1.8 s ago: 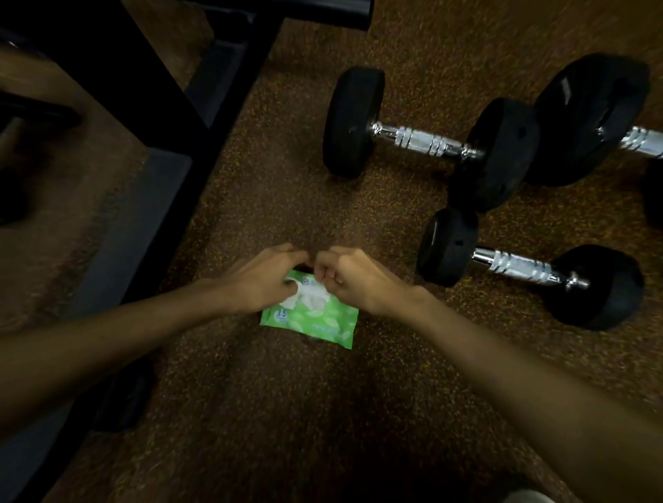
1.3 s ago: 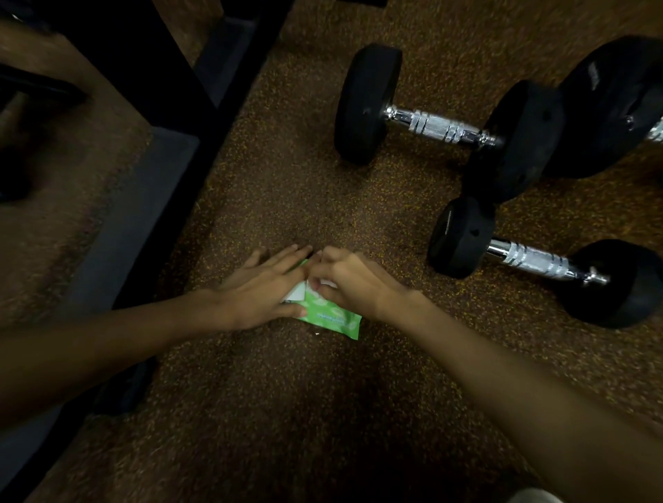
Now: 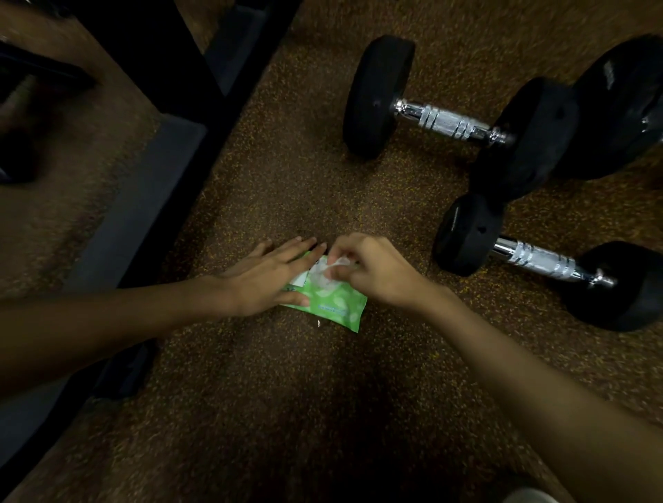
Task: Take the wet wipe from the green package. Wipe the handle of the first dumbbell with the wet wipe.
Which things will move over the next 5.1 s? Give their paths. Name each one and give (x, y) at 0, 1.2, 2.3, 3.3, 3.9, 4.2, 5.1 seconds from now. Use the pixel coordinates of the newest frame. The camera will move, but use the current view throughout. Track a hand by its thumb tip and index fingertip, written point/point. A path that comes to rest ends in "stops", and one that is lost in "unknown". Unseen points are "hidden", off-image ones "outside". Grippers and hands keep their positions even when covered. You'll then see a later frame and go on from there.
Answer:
white wet wipe: (331, 272) (621, 168) (545, 243) (547, 244) (549, 249) (552, 255) (563, 276)
left hand: (311, 301)/(324, 240) (625, 182)/(618, 165) (486, 274)/(507, 194) (489, 276)/(508, 195) stops
right hand: (324, 269)/(328, 262) (613, 137)/(605, 131) (555, 236)/(542, 238) (557, 239)/(543, 241) (531, 235)/(521, 240) (525, 229)/(516, 238) (575, 276)/(573, 261)

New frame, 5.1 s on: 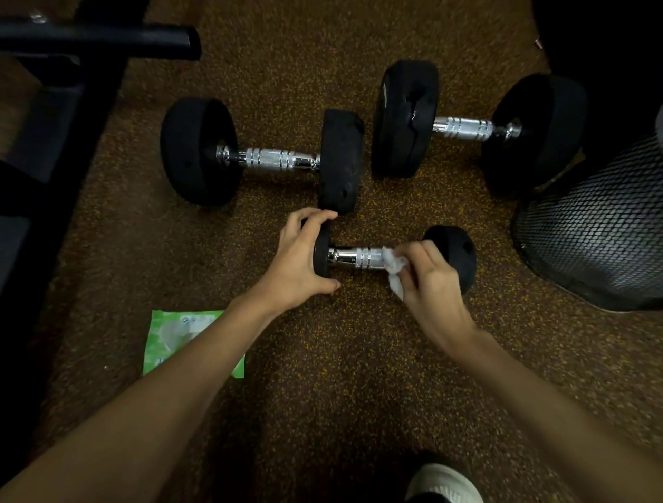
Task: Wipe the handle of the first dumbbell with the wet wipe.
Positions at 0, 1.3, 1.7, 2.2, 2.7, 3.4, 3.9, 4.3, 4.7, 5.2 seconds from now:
white wet wipe: (395, 270) (380, 252) (373, 243) (350, 243) (355, 248) (369, 247) (365, 250) (360, 264) (341, 254) (338, 258)
right hand: (403, 267)/(397, 255) (382, 237)/(383, 250) (379, 233)/(366, 242) (354, 233)/(339, 243) (357, 237)/(340, 241) (370, 233)/(353, 239) (357, 239)/(350, 240) (371, 270)/(341, 237) (342, 249)/(334, 244) (338, 252)/(337, 245)

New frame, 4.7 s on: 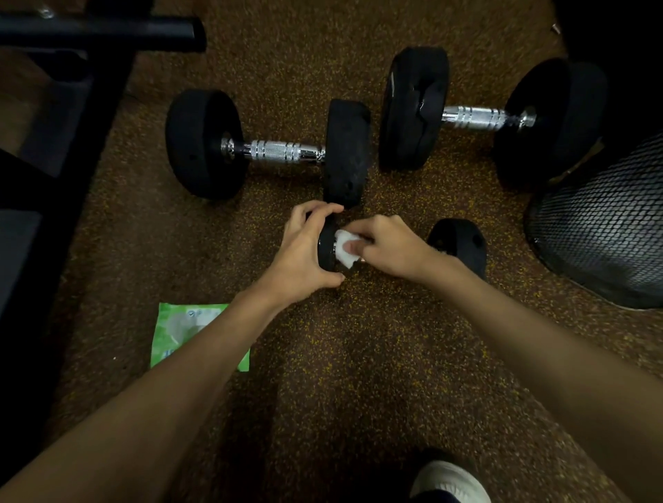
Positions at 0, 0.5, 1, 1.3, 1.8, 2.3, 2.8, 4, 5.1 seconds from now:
white wet wipe: (347, 248) (344, 252) (341, 245) (352, 253) (351, 231) (353, 238) (347, 251) (355, 253) (345, 253)
right hand: (348, 242)/(339, 238) (344, 245)/(343, 239) (342, 231)/(345, 245) (362, 269)/(345, 234) (347, 226)/(342, 232) (356, 239)/(357, 249) (367, 267)/(346, 237) (368, 266)/(357, 241) (355, 269)/(341, 247)

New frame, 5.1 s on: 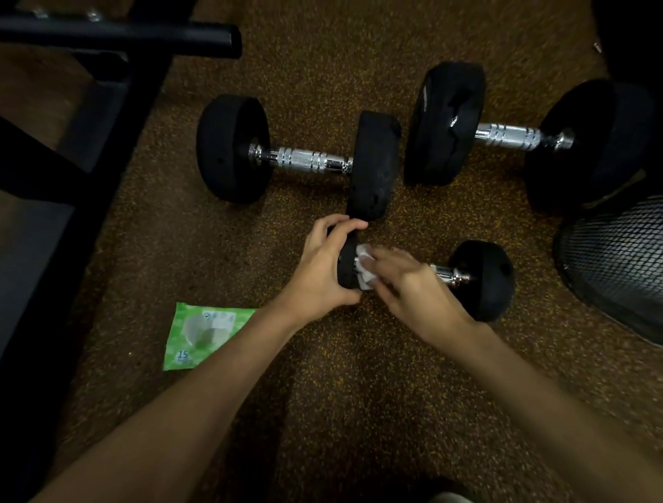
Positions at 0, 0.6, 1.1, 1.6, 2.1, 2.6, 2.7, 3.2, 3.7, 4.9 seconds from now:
white wet wipe: (365, 267) (383, 269) (374, 264) (372, 253) (371, 254) (361, 262) (358, 269) (378, 300) (444, 262) (437, 260)
left hand: (361, 295)/(365, 227) (360, 295)/(365, 225) (359, 294)/(365, 227) (359, 294)/(365, 225) (360, 294)/(365, 226) (359, 297)/(365, 230) (358, 298)/(364, 231) (363, 303)/(360, 224) (443, 227)/(452, 246) (451, 256)/(452, 267)
right hand: (374, 284)/(361, 261) (391, 278)/(378, 257) (384, 285)/(373, 256) (362, 248)/(374, 261) (363, 250)/(367, 263) (367, 264)/(366, 254) (373, 285)/(365, 255) (403, 327)/(376, 300) (429, 267)/(458, 236) (480, 240)/(471, 235)

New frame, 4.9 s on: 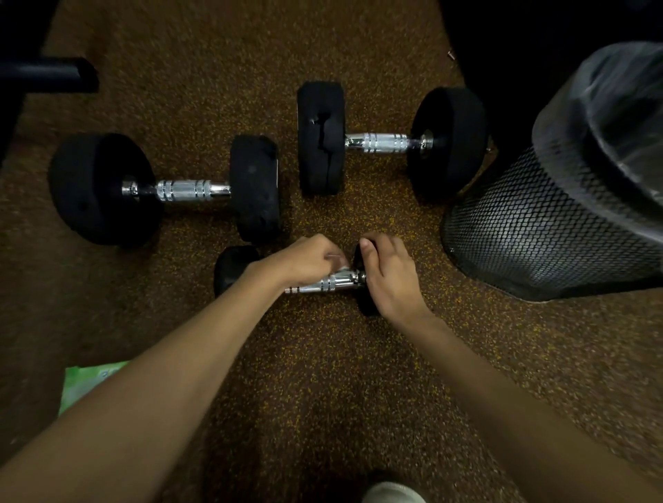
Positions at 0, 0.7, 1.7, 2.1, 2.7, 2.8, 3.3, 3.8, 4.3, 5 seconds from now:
white wet wipe: (337, 267) hidden hidden hidden (356, 273) (355, 273) (350, 274) (355, 271) (356, 280) (352, 291)
left hand: (347, 261)/(352, 270) (348, 270)/(357, 268) (349, 262)/(355, 264) (336, 293)/(354, 269) (329, 311)/(351, 276) (336, 300)/(353, 269) (358, 282)/(352, 277) (356, 277)/(351, 270) (341, 295)/(349, 269) (330, 304)/(346, 269)

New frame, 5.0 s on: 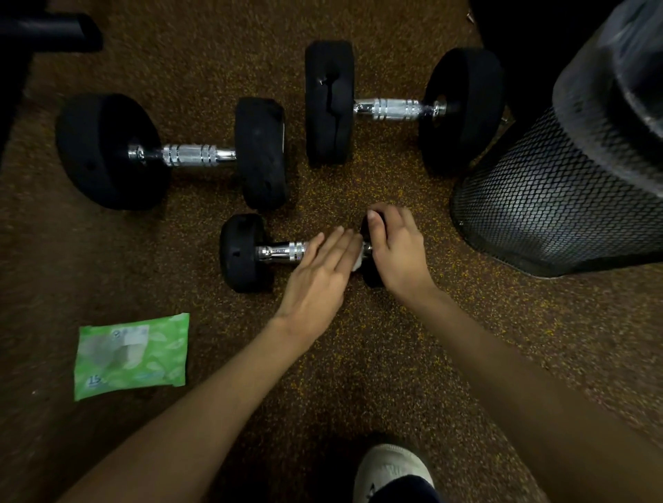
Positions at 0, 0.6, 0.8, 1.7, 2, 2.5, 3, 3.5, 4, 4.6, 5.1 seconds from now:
white wet wipe: (357, 260) (338, 275) (340, 269) (345, 272) (355, 243) (355, 244) (356, 246) (357, 247) (356, 238) (351, 228) (363, 251)
left hand: (335, 272)/(352, 238) (336, 266)/(342, 261) (333, 261)/(346, 246) (336, 268)/(356, 256) (346, 239)/(353, 232) (364, 255)/(363, 223) (361, 224)/(346, 240) (368, 248)/(349, 240) (363, 240)/(353, 239) (359, 226)/(351, 236) (366, 266)/(361, 218)

